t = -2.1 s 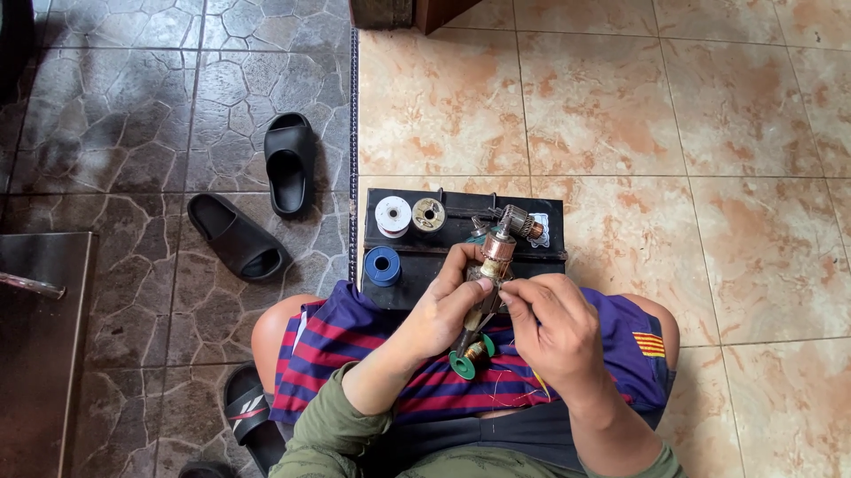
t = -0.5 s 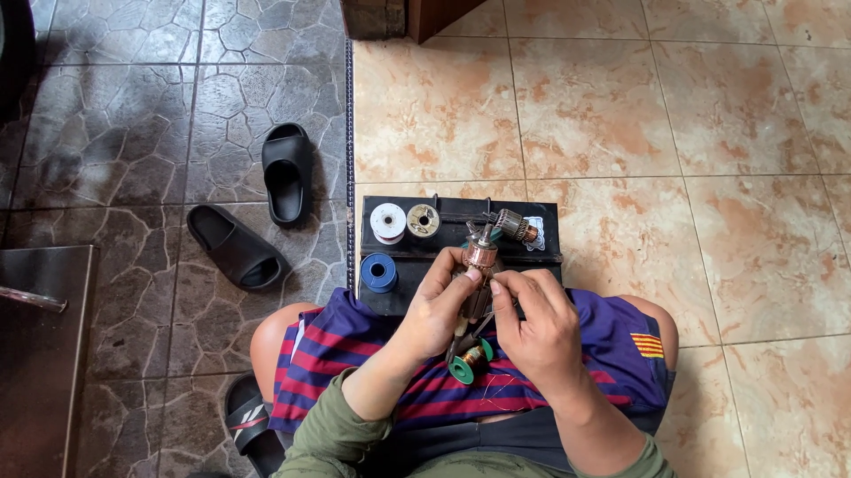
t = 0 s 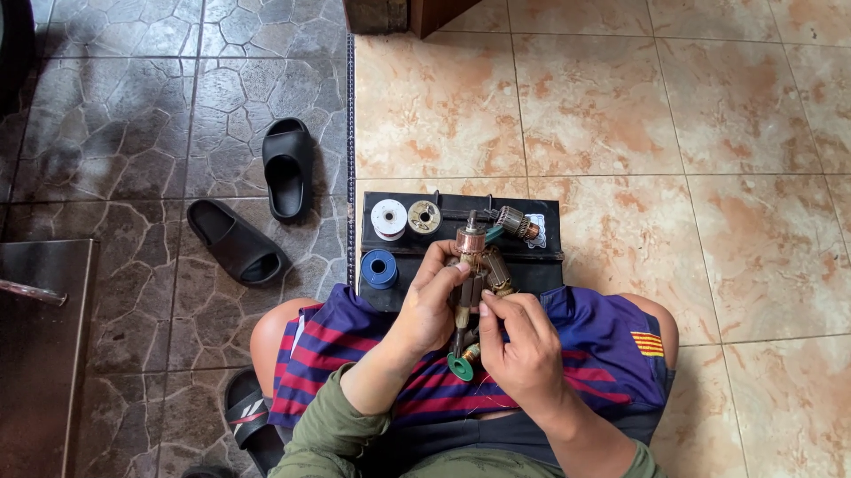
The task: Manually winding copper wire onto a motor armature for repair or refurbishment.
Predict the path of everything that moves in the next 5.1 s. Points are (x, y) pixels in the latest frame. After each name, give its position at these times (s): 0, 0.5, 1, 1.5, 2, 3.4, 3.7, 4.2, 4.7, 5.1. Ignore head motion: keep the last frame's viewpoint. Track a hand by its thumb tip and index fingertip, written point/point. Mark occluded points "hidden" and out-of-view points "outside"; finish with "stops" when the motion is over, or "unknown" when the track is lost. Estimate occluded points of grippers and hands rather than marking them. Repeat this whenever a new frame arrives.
thin copper wire strand: (481, 297) (473, 308) (475, 309) (487, 299) (480, 311) (495, 269) (492, 272) (481, 299) (477, 308) (490, 300)
left hand: (459, 267)/(469, 249) (457, 262)/(464, 246) (468, 267)/(469, 251) (475, 269)/(480, 255) (475, 268)/(482, 258) (485, 274)/(481, 267) (479, 272)/(477, 264) (458, 265)/(463, 248) (464, 268)/(469, 249) (479, 274)/(479, 256)
right hand: (486, 308)/(485, 294) (475, 322)/(478, 312) (481, 318)/(477, 309) (497, 307)/(492, 296) (489, 313)/(485, 306) (500, 268)/(505, 270) (495, 275)/(493, 272) (486, 310)/(484, 296) (484, 316)/(481, 305) (500, 306)/(495, 293)

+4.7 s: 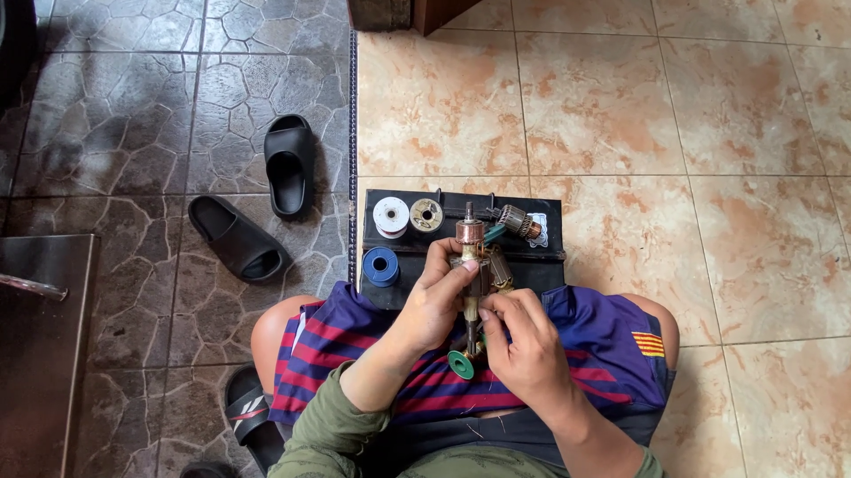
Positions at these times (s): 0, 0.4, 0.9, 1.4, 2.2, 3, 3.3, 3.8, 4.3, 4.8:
motor armature with copper commutator: (471, 276) (481, 282) (486, 288) (483, 289) (482, 287) (477, 282) (471, 278) (469, 275) (480, 279) (492, 288)
thin copper wire strand: (480, 307) (493, 299) (503, 275) (503, 267) (503, 265) (496, 275) (486, 292) (474, 308) (490, 299) (512, 269)
left hand: (467, 267)/(472, 248) (482, 273)/(483, 255) (493, 287)/(489, 269) (495, 289)/(491, 274) (499, 279)/(490, 271) (480, 272)/(480, 264) (466, 262)/(473, 248) (462, 257)/(469, 242) (476, 264)/(481, 253) (493, 278)/(491, 269)
right hand: (487, 315)/(484, 304) (503, 305)/(499, 293) (508, 272)/(508, 268) (508, 267)/(507, 264) (507, 262)/(508, 262) (500, 281)/(492, 272) (490, 302)/(489, 287) (478, 318)/(477, 307) (498, 303)/(493, 294) (515, 267)/(517, 265)

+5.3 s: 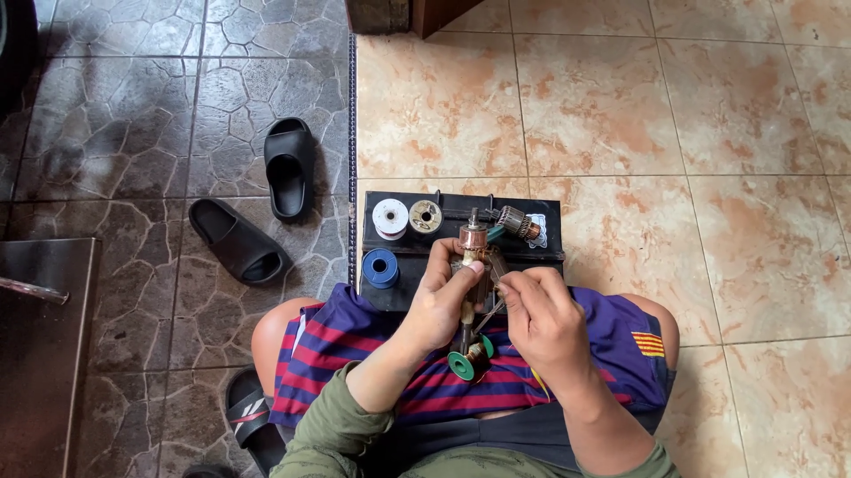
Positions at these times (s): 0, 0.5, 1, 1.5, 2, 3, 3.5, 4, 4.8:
thin copper wire strand: (499, 283) (496, 285) (500, 275) (488, 281) (481, 288) (487, 280) (483, 284) (480, 296) (491, 292)
left hand: (475, 264)/(470, 253) (474, 264)/(469, 252) (483, 277)/(474, 255) (471, 270)/(470, 250) (471, 265)/(470, 247) (477, 274)/(470, 247) (466, 268)/(470, 247) (455, 264)/(460, 237) (483, 273)/(480, 252)
right hand: (506, 281)/(501, 278) (502, 285)/(498, 282) (506, 274)/(501, 272) (496, 282)/(490, 280) (486, 288)/(481, 285) (489, 291)/(487, 280) (487, 287)/(481, 284) (485, 306)/(484, 293) (498, 291)/(493, 287)

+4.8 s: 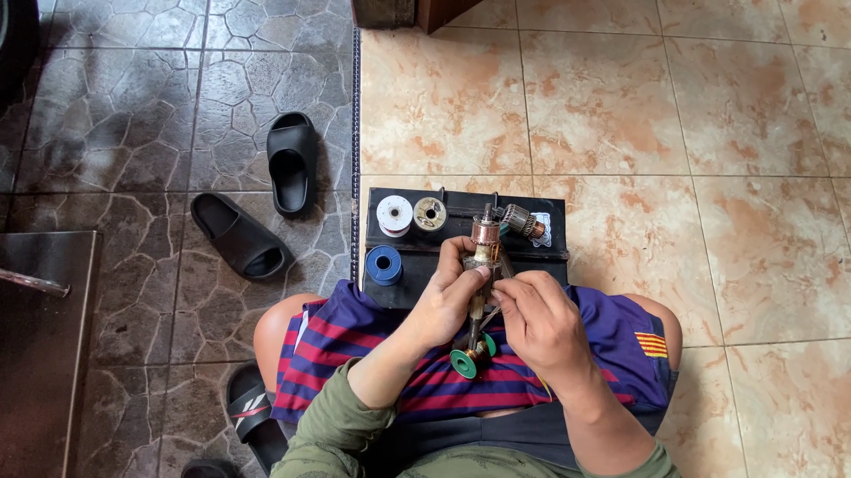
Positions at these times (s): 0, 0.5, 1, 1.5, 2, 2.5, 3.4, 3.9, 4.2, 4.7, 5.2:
thin copper wire strand: (493, 289) (496, 273) (498, 271) (497, 284) (487, 299) (489, 297) (496, 296) (507, 289) (502, 286) (505, 285) (496, 289)
left hand: (486, 270)/(482, 250) (486, 274)/(485, 253) (483, 281)/(483, 253) (469, 297)/(472, 253) (458, 297)/(471, 253) (461, 277)/(467, 237) (480, 288)/(483, 248) (486, 301)/(487, 256) (497, 306)/(489, 270) (497, 297)/(488, 263) (474, 291)/(475, 254)
right hand: (500, 289)/(495, 285) (501, 272)/(500, 268) (502, 270)/(502, 271) (501, 291)/(503, 281) (489, 305)/(494, 297) (491, 305)/(493, 294) (506, 298)/(502, 286) (517, 286)/(521, 282) (503, 281)/(509, 280) (506, 284)/(514, 285) (501, 296)/(504, 286)

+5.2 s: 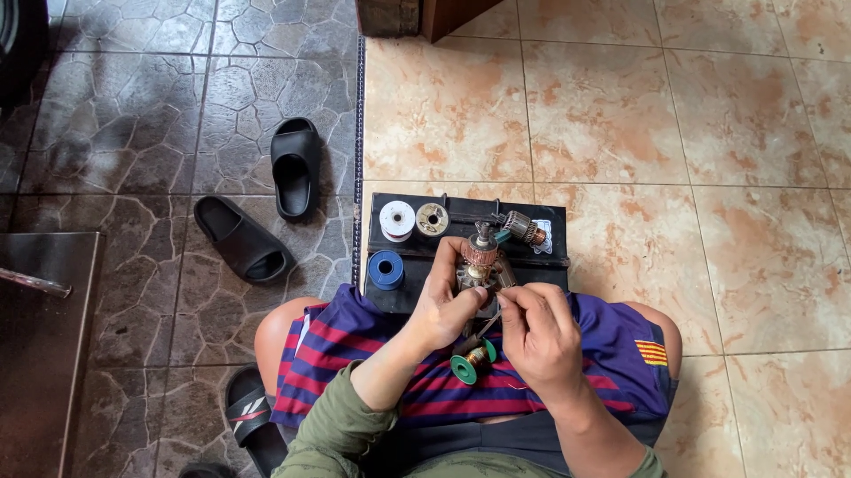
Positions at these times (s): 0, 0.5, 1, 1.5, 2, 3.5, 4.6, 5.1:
thin copper wire strand: (499, 292) (487, 302) (486, 304) (497, 293) (507, 285) (487, 299) stops
left hand: (477, 294)/(478, 257) (469, 270)/(468, 243) (476, 265)/(476, 246) (486, 278)/(483, 255) (494, 291)/(492, 264) (460, 262)/(467, 241) (483, 269)/(484, 240) (468, 256)/(482, 242)
right hand: (503, 299)/(507, 289) (493, 309)/(492, 298) (491, 309)/(490, 298) (502, 289)/(500, 286) (509, 281)/(510, 279) (492, 306)/(490, 294) stops

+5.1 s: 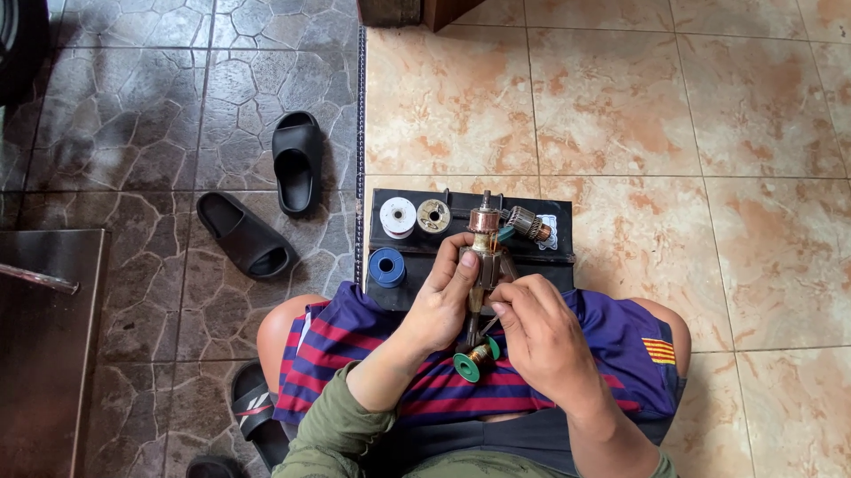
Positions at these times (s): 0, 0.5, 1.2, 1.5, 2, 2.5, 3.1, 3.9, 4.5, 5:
motor armature with copper commutator: (481, 268) (483, 269) (488, 280) (490, 285) (488, 285) (483, 278) (472, 267) (475, 271) (486, 279) (486, 279)
thin copper wire strand: (492, 300) (498, 294) (504, 279) (507, 276) (507, 275) (502, 279) (489, 297) (484, 301) (499, 283) (499, 273)
left hand: (469, 254)/(483, 239) (471, 254)/(485, 243) (484, 259)/(498, 247) (487, 266)/(498, 254) (498, 287)/(504, 264) (480, 272)/(492, 246) (465, 252)/(479, 237) (475, 261)/(480, 241) (490, 269)/(497, 255) (492, 270)/(495, 256)
right hand: (496, 306)/(495, 295) (502, 299)/(500, 291) (507, 278)/(503, 272) (509, 273)/(509, 267) (509, 274)/(509, 272) (509, 288)/(506, 274) (494, 305)/(490, 294) (490, 305)/(488, 294) (501, 281)/(498, 278) (499, 269)/(501, 265)

